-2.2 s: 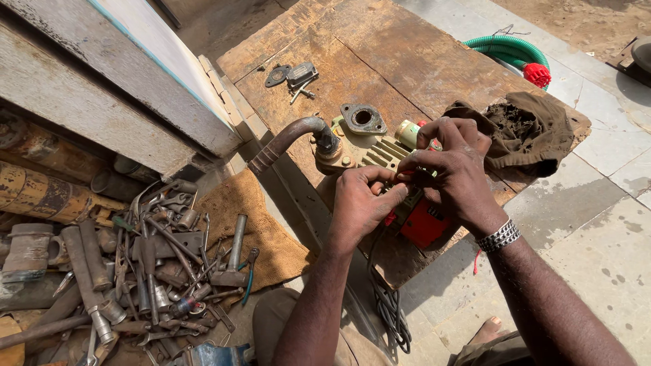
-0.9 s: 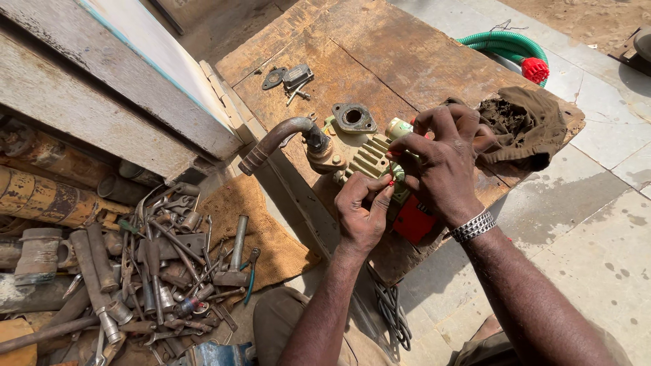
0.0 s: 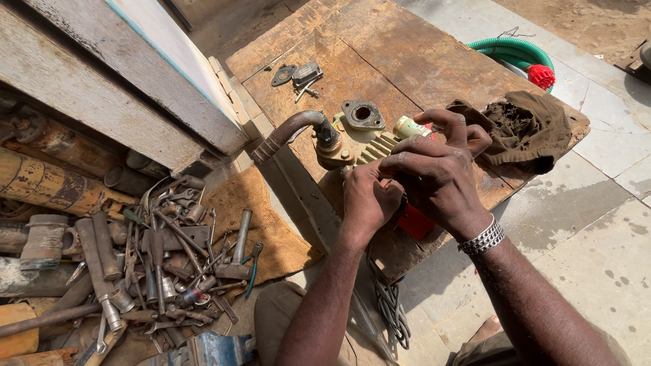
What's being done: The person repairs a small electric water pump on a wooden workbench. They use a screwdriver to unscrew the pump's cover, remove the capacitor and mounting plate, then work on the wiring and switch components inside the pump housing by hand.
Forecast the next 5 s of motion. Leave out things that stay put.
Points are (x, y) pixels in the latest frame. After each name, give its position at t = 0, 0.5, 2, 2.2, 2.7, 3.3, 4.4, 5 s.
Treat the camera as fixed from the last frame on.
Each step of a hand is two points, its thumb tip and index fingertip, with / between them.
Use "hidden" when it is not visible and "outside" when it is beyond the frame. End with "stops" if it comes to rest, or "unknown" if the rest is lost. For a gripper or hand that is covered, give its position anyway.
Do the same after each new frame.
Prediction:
black power cable with red wire ends: (389, 300) (388, 301) (384, 298) (382, 302) (387, 304) (384, 316) (379, 320) (380, 329)
short red wire sleeve: (405, 160) (410, 166) (463, 122) (444, 145) (498, 129) (512, 149) hidden hidden
left hand: (399, 180)/(400, 167) (403, 180)/(400, 177) (407, 187)/(412, 172) (416, 183)/(409, 173) (394, 190)/(402, 167) (414, 181)/(404, 167) (428, 185)/(431, 172) (435, 179)/(433, 175)
right hand: (388, 174)/(383, 161) (431, 147)/(436, 136) (456, 119)/(450, 121) (435, 147)/(429, 146) (499, 116)/(493, 99) (412, 167)/(423, 159) (441, 179)/(433, 171) (428, 164)/(459, 189)

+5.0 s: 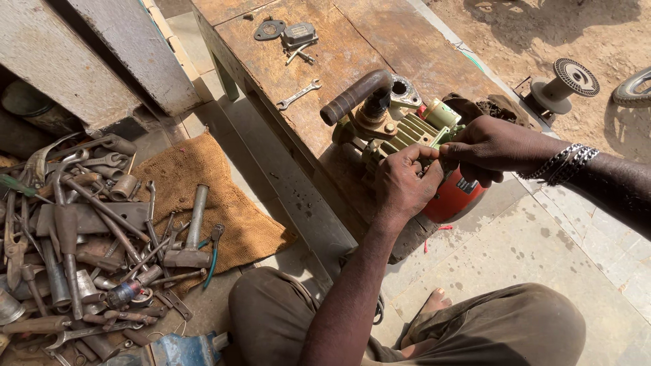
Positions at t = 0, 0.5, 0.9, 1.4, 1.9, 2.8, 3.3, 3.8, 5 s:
black power cable with red wire ends: (378, 307) (378, 305) (380, 306) (378, 306) (378, 306) (376, 309) (374, 309) (376, 305) (397, 276)
left hand: (439, 164)/(435, 160) (439, 168)/(438, 159) (441, 170)/(435, 159) (440, 172)/(434, 159) (441, 171)/(435, 161) (440, 168)/(435, 159) (442, 166)/(437, 159) (437, 166)/(434, 160) (412, 181)/(423, 153)
right hand: (438, 148)/(457, 174) (455, 166)/(448, 153) (445, 161)/(448, 170) (458, 169)/(444, 147) (439, 159)/(448, 168) (455, 166)/(453, 162) (458, 155)/(473, 169) (472, 161)/(445, 154) (421, 168)/(428, 157)

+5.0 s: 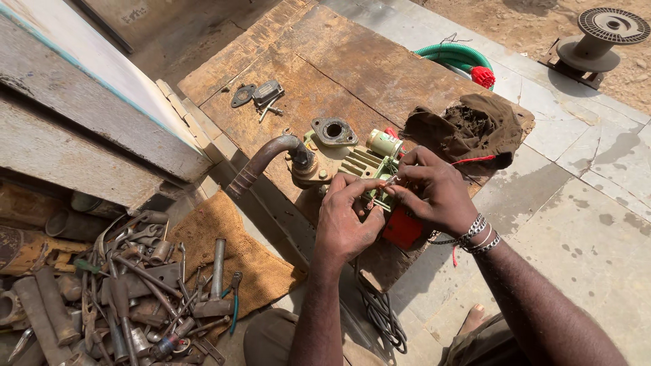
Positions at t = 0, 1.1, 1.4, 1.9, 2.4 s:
left hand: (378, 210)/(384, 180) (378, 225)/(372, 229) (375, 236)/(369, 241) (363, 287)/(352, 289) (296, 264)/(284, 258)
right hand: (391, 193)/(398, 179) (410, 156)/(412, 157) stops

